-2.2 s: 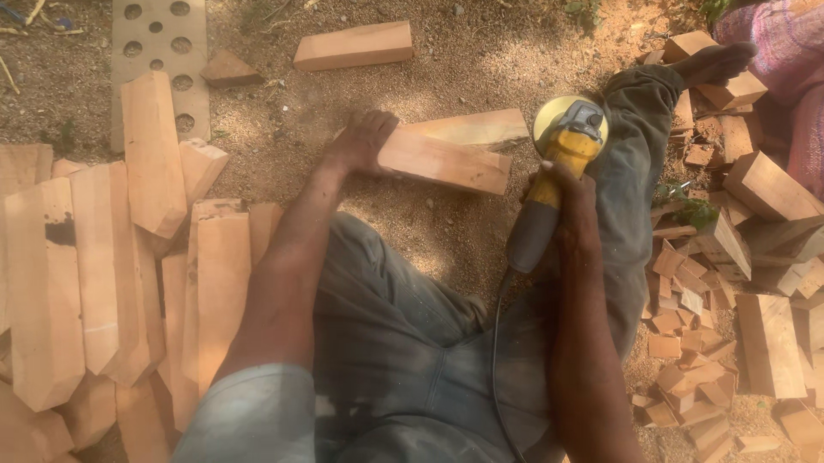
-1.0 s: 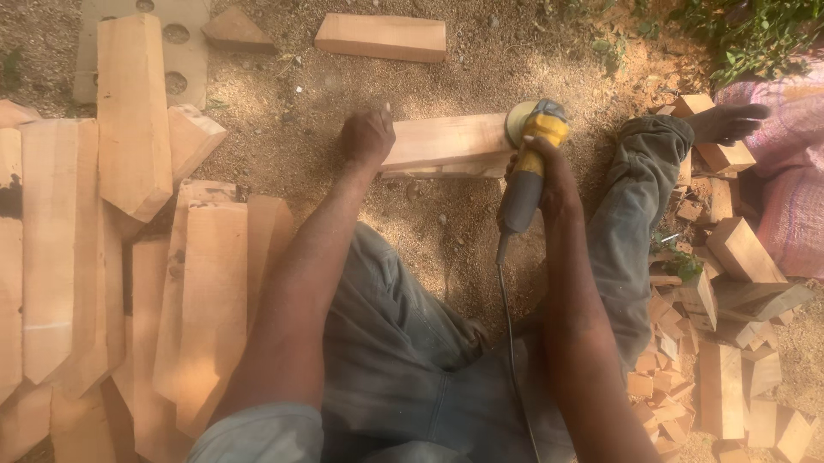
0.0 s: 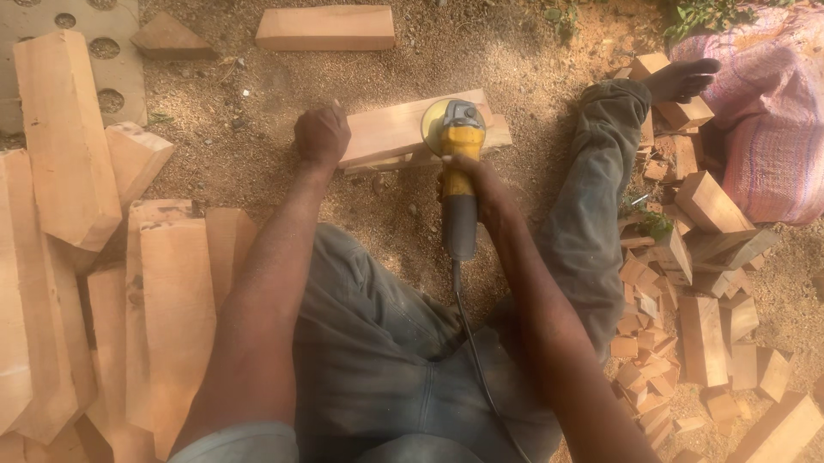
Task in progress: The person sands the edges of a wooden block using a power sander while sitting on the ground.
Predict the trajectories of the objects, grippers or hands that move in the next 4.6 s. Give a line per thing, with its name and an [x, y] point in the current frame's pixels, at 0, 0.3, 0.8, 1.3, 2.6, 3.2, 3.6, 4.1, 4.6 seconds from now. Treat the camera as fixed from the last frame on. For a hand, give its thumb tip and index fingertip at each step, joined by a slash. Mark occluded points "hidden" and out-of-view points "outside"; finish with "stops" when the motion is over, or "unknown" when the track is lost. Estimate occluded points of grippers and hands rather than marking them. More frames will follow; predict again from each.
yellow and grey power sander: [460, 170] [506, 152] [455, 136] [486, 156] [397, 157] [511, 141] [558, 188] [600, 224] [532, 203]
pointed wooden block: [407, 129] [405, 124] [406, 128] [398, 124] [424, 115] [404, 122] [443, 128] [478, 174] [555, 185]
left hand: [338, 100]/[339, 131] [336, 96]/[336, 128] [335, 99]/[335, 127] [309, 89]/[330, 119] [279, 93]/[307, 88] [336, 105]/[335, 129] [396, 179]/[388, 123] [448, 185]/[439, 170] [461, 227]/[468, 194]
right hand: [450, 161]/[452, 160] [492, 139]/[491, 139] [444, 122]/[442, 124] [472, 144]/[475, 138] [378, 149]/[387, 145] [507, 121]/[508, 119] [555, 176]/[544, 168] [595, 220]/[579, 212] [525, 200]/[517, 188]

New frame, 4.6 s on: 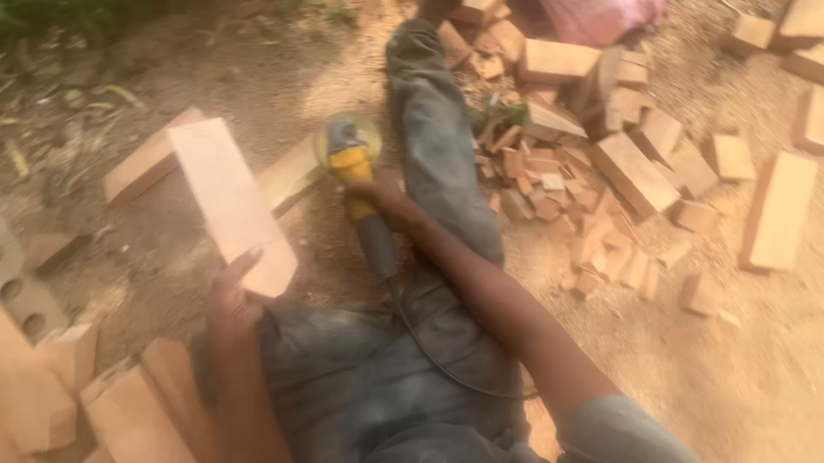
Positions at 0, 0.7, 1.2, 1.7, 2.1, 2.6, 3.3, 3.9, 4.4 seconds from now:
yellow and grey power sander: [357, 186] [311, 186] [300, 208] [356, 198] [421, 162] [372, 169] [333, 166] [337, 154] [339, 188]
pointed wooden block: [232, 203] [823, 169] stops
pointed wooden block: [139, 422] [139, 422] [139, 422] [139, 422] [232, 223] [308, 184] stops
left hand: [260, 265]/[253, 235] [550, 174]/[549, 169] unknown
right hand: [339, 192]/[339, 183] [312, 198]/[313, 191] [285, 200]/[292, 187] [337, 199]/[339, 190] [409, 158]/[401, 157] [351, 166]/[361, 166] [306, 162]/[323, 158] [314, 151]/[328, 151] [319, 191]/[334, 186]

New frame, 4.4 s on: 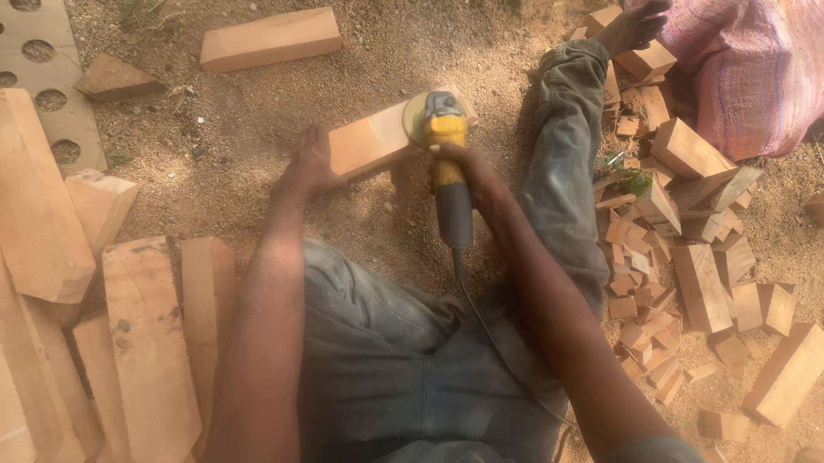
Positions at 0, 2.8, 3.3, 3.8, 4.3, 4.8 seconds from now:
yellow and grey power sander: [447, 161] [516, 183] [498, 185] [441, 171] stops
pointed wooden block: [386, 134] [431, 167] [395, 148] [381, 147] stops
left hand: [350, 192]/[330, 135] [425, 201]/[416, 139] [340, 193]/[311, 121] [338, 190]/[314, 131] [341, 185]/[313, 128] [343, 180]/[316, 132]
right hand: [434, 155]/[436, 154] [511, 183]/[497, 174] [487, 170]/[483, 171] [427, 159]/[429, 158] [432, 168]/[433, 168] [429, 167]/[429, 166]

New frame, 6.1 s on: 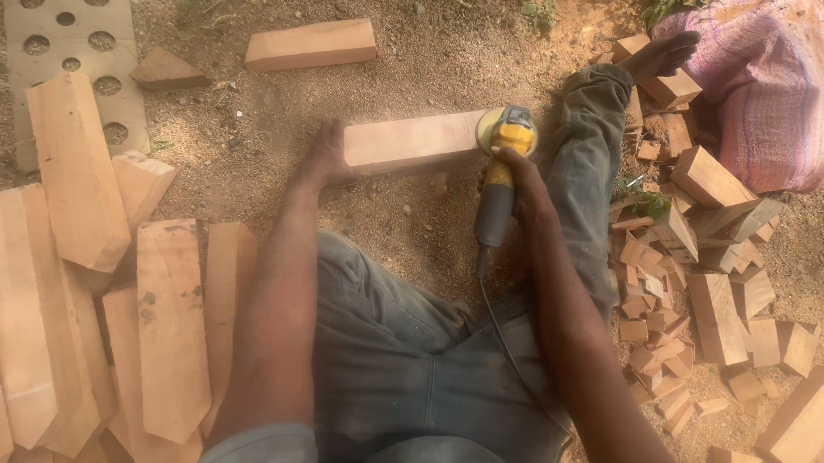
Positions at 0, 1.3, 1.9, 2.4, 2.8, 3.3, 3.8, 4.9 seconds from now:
yellow and grey power sander: [503, 167] [575, 183] [482, 175] [391, 185] [437, 164] [508, 149] [381, 193] [541, 172]
pointed wooden block: [418, 140] [434, 127] [421, 136] [429, 131] [401, 139] [423, 137] [425, 135] [391, 156]
left hand: [366, 175]/[345, 125] [386, 153]/[385, 138] [372, 169]/[346, 117] [367, 174]/[364, 124] [365, 174]/[358, 139] [366, 176]/[363, 141] [361, 178]/[361, 148] [346, 149]/[324, 173]
right hand: [493, 150]/[493, 152] [579, 169]/[562, 157] [471, 161]/[465, 161] [370, 176]/[374, 175] [421, 150]/[425, 154] [497, 128]/[498, 129] [361, 179]/[363, 182] [533, 160]/[527, 157]

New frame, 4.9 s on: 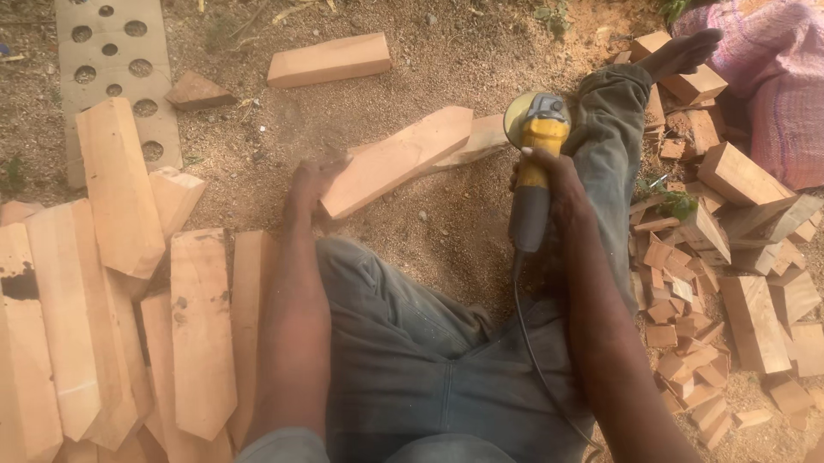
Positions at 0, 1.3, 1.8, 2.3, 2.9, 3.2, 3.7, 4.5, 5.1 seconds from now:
yellow and grey power sander: [537, 165] [470, 163] [494, 156] [464, 174] [517, 171] [579, 146] [585, 151] [474, 150] [470, 172]
pointed wooden block: [397, 161] [398, 158] [399, 152] [400, 156] [405, 152] [442, 180] [445, 137] [423, 144] [421, 141]
left hand: [353, 157]/[335, 181] [326, 144]/[330, 162] [328, 144]/[329, 159] [328, 147]/[330, 162] [336, 164]/[331, 170] [413, 189]/[421, 149] [423, 170]/[397, 119] [354, 133]/[357, 155] [354, 132]/[355, 148]
right hand: [526, 152]/[524, 151] [451, 153]/[458, 153] [475, 146]/[479, 147] [448, 169]/[453, 168] [506, 159]/[512, 154] [568, 137]/[564, 139] [583, 133]/[575, 133] [461, 138]/[466, 141] [454, 164]/[460, 166]

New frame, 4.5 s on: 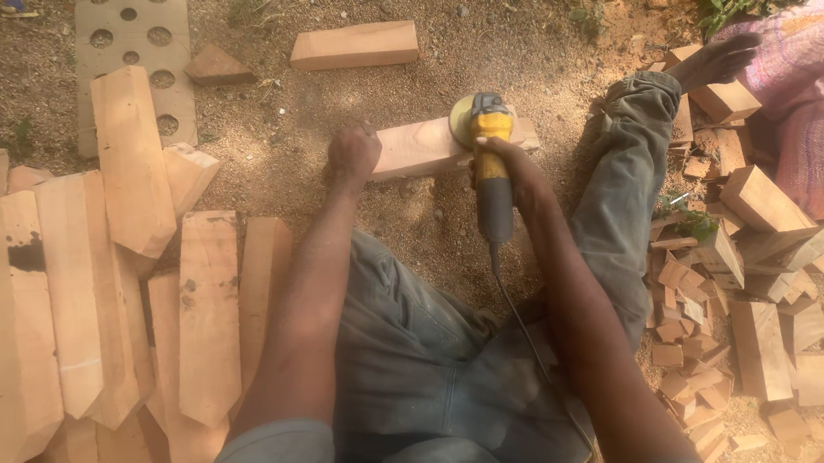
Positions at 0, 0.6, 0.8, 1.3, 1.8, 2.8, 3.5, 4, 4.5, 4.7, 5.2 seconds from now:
yellow and grey power sander: [491, 158] [485, 180] [533, 173] [473, 168] [525, 175] [555, 158] [420, 167] [526, 152] [452, 160] [424, 165] [504, 154]
pointed wooden block: [435, 144] [433, 141] [431, 141] [429, 145] [431, 138] [442, 130] [453, 126] [439, 133] [438, 131] [455, 127] [432, 131]
left hand: [367, 126]/[367, 148] [367, 125]/[366, 141] [365, 125]/[366, 139] [362, 126]/[360, 141] [365, 126]/[361, 146] [382, 162]/[372, 131] [389, 159]/[382, 131] [381, 166]/[382, 132] [383, 166]/[381, 132] [386, 165]/[382, 137] [378, 165]/[378, 136]
right hand: [481, 146]/[482, 148] [471, 171]/[474, 172] [523, 155]/[521, 158] [458, 152]/[457, 154] [522, 157]/[518, 157] [550, 135]/[537, 137] [406, 149]/[409, 152] [524, 129]/[517, 134] [438, 141]/[438, 143] [412, 149]/[416, 151] [501, 130]/[494, 136]

